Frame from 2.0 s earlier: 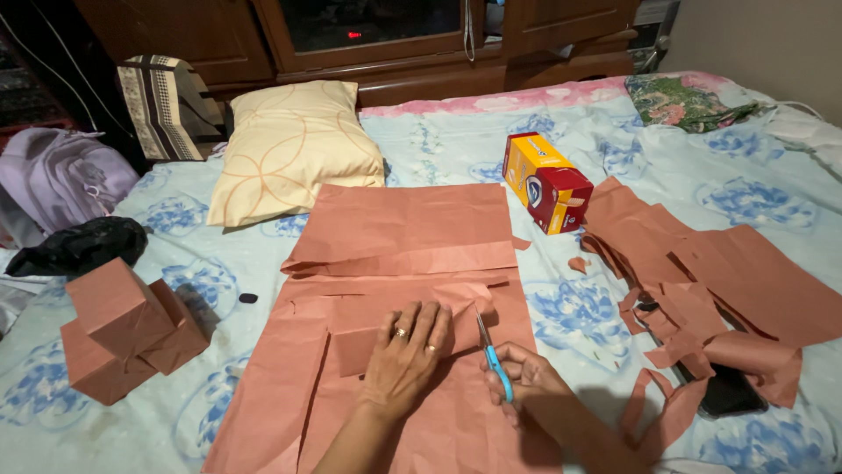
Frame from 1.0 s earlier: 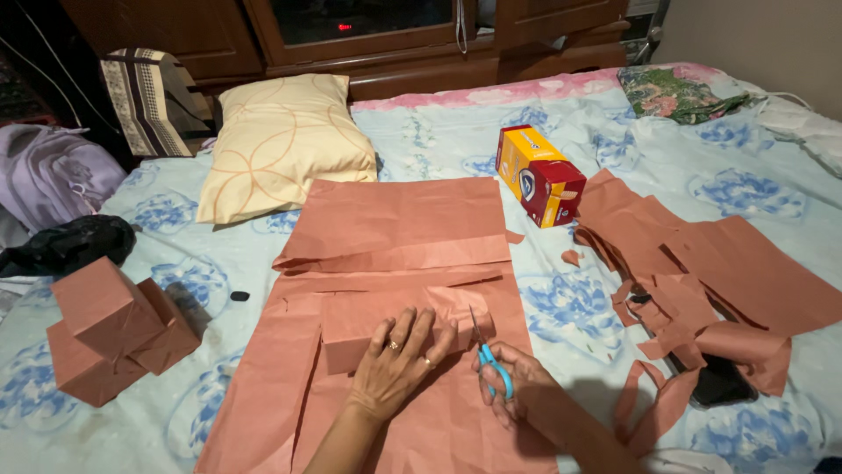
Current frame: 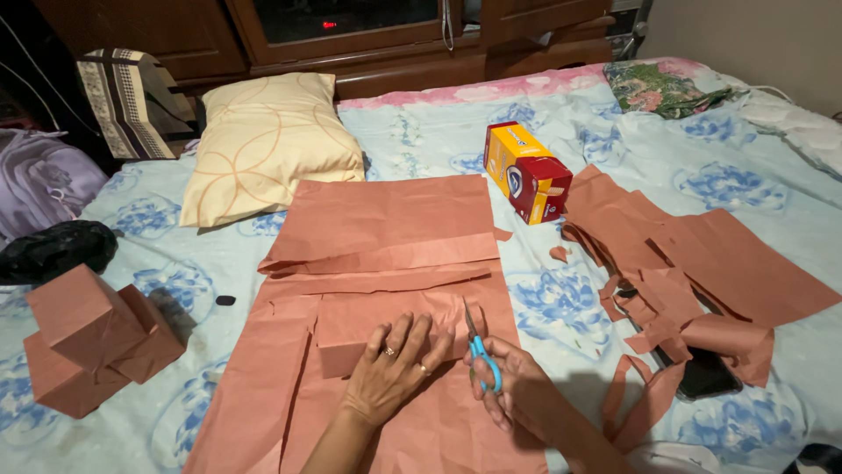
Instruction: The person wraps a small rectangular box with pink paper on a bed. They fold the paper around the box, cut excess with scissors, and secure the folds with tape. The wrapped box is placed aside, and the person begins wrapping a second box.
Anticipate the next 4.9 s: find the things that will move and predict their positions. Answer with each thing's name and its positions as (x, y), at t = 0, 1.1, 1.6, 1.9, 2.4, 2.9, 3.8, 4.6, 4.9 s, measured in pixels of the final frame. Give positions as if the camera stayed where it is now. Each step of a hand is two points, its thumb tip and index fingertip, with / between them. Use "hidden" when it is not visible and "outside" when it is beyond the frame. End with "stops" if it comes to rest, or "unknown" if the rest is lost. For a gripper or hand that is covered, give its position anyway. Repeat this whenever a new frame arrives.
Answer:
small box in pink wrapping paper: (392, 329) (399, 326) (397, 331) (387, 308) (401, 291) (419, 306) (421, 304) stops
blue-handled scissors: (478, 348) (479, 342) (480, 346) (502, 343) (479, 364) (481, 356) (481, 350) stops
left hand: (443, 356)/(448, 328) (450, 365)/(457, 342) (449, 371)/(457, 350) (425, 334)/(420, 279) (406, 290)/(408, 253) (419, 312)/(422, 285) (437, 341)/(403, 273) (414, 338)/(392, 255) (417, 336)/(397, 253)
right hand: (496, 345)/(470, 364) (488, 342)/(472, 362) (488, 346)/(474, 367) (514, 347)/(493, 360) (479, 379)/(468, 380) (469, 370)/(471, 369) (470, 369)/(474, 363) stops

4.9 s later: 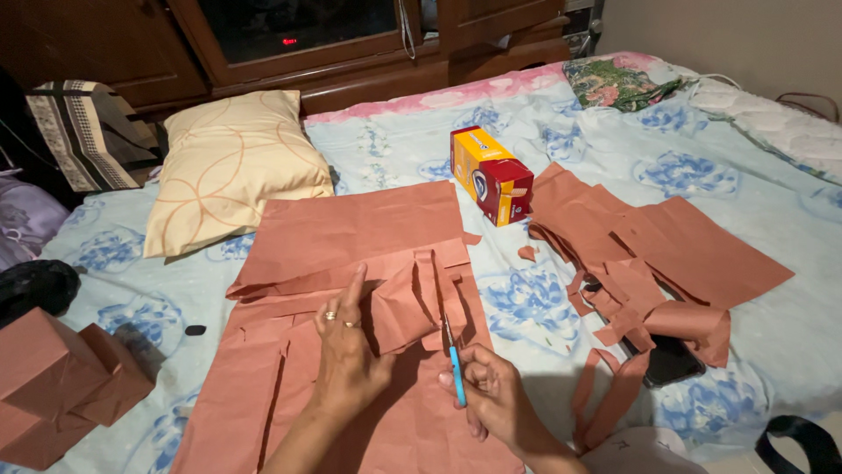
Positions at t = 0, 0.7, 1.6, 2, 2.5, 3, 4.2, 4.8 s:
blue-handled scissors: (454, 355) (449, 357) (457, 375) (467, 371) (461, 350) (463, 354) (463, 346) (482, 331)
trimmed strip of pink paper: hidden (432, 307) (445, 321) (457, 322) (459, 316) (461, 323) (462, 321) (491, 320)
left hand: (388, 352)/(358, 271) (401, 352)/(366, 257) (399, 356)/(386, 260) (404, 358)/(394, 261) (404, 362)/(398, 265) (403, 362)/(397, 262) (401, 363)/(394, 266) (405, 352)/(381, 257)
right hand: (445, 378)/(450, 373) (443, 374)/(443, 364) (444, 370)/(449, 375) (452, 359)/(463, 370) (457, 358)/(452, 362) (456, 360)/(449, 364) (453, 356)/(446, 359) (486, 354)/(501, 319)

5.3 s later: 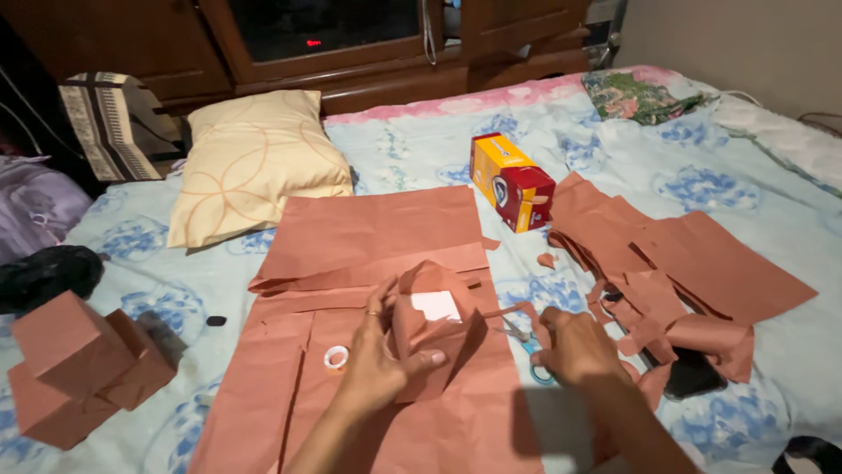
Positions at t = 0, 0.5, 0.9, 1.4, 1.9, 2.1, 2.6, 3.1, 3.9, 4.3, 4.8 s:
small box in pink wrapping paper: (432, 329) (413, 344) (408, 355) (411, 347) (414, 342) (412, 342) (415, 361) (415, 353) (407, 355) (409, 359) (411, 362)
blue-handled scissors: (531, 349) (474, 382) stops
trimmed strip of pink paper: (530, 316) (414, 425) stops
left hand: (441, 360)/(395, 278) (443, 373)/(381, 294) (433, 366)/(381, 299) (427, 361)/(375, 307) (416, 360)/(386, 319) (414, 364)/(393, 324) (417, 364)/(395, 328) (417, 372)/(397, 334) (414, 369)/(395, 336) (411, 358)/(395, 336) (414, 357)/(406, 338)
right hand: (539, 361)/(545, 329) (429, 341)/(408, 315) (406, 332)/(399, 311) (413, 322)/(437, 329) (453, 319)/(457, 297) (430, 390)/(419, 372) (389, 313)/(388, 321) (407, 290)/(393, 289) (389, 301)/(385, 291) (414, 317)/(389, 297) (404, 356)/(428, 325)

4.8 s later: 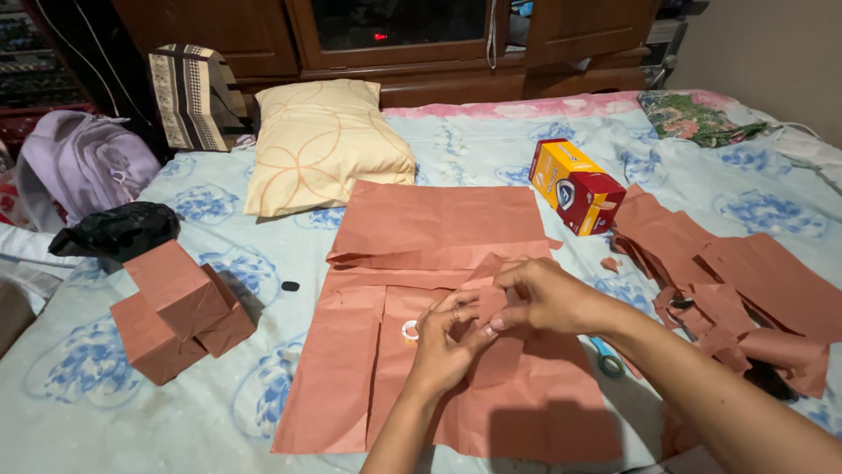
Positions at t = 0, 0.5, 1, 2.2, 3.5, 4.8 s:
small box in pink wrapping paper: (495, 336) (496, 340) (495, 336) (485, 321) (492, 337) (494, 326)
left hand: (496, 332)/(487, 315) (499, 328)/(494, 314) (499, 334)/(495, 304) (473, 323)/(478, 313) (493, 333)/(501, 311) (494, 338)/(497, 332)
right hand: (493, 328)/(516, 303) (511, 337)/(469, 302) (510, 321)/(507, 312) (511, 324)/(510, 294) (499, 322)/(475, 314) (491, 280)/(486, 284)

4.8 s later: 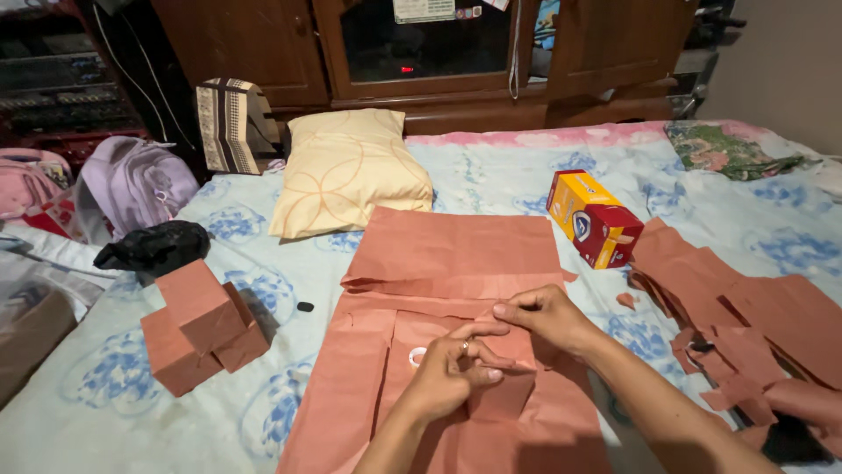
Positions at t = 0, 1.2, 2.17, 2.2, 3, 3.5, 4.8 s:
small box in pink wrapping paper: (501, 366) (502, 381) (503, 383) (504, 383) (504, 381) (503, 387) (532, 382)
left hand: (499, 379)/(502, 374) (495, 377)/(494, 375) (502, 379)/(501, 333) (502, 379)/(501, 334) (506, 378)/(505, 342) (501, 362)/(501, 348) (516, 332)/(516, 318)
right hand: (501, 318)/(496, 322) (509, 334)/(495, 324) (521, 371)/(503, 347) (519, 372)/(503, 348) (508, 352)/(505, 357) (503, 353)/(509, 353) (464, 393)/(469, 382)

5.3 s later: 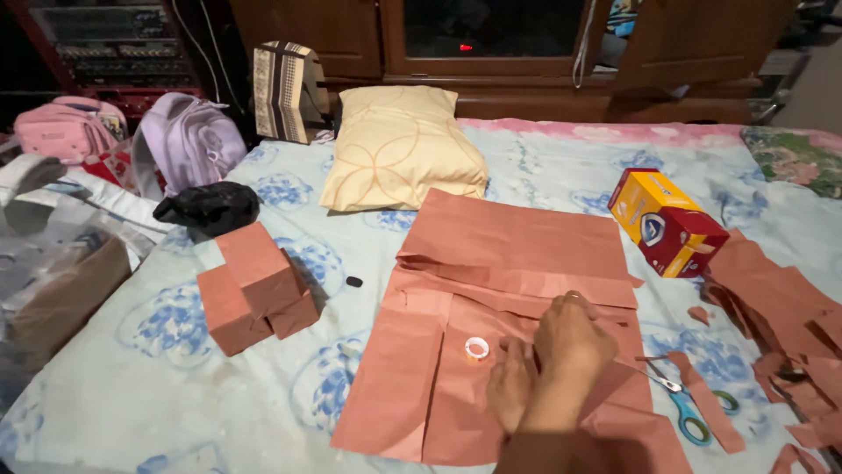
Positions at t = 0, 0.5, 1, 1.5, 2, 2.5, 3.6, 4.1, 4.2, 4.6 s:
small box in pink wrapping paper: (603, 382) (615, 382) (603, 378) (576, 368) (591, 376) (595, 389) (591, 386) (584, 386) (584, 386) (594, 388)
small tape roll: (476, 349) (470, 347) (486, 410) (639, 335) (635, 332) (651, 342) (644, 335) (638, 336) stops
left hand: (595, 330)/(591, 315) (603, 332)/(598, 317) (596, 331)/(590, 315) (558, 322)/(572, 310) (584, 341)/(582, 337) (599, 357)/(602, 327) (584, 337)/(593, 327) stops
right hand: (484, 348)/(494, 341) (479, 353)/(491, 347) (488, 402)/(494, 385) (632, 347)/(625, 339) (620, 347)/(621, 329) (629, 354)/(628, 332) (621, 340)/(613, 335) (618, 343)/(606, 335) (617, 344)/(607, 335) (631, 337)/(611, 333)

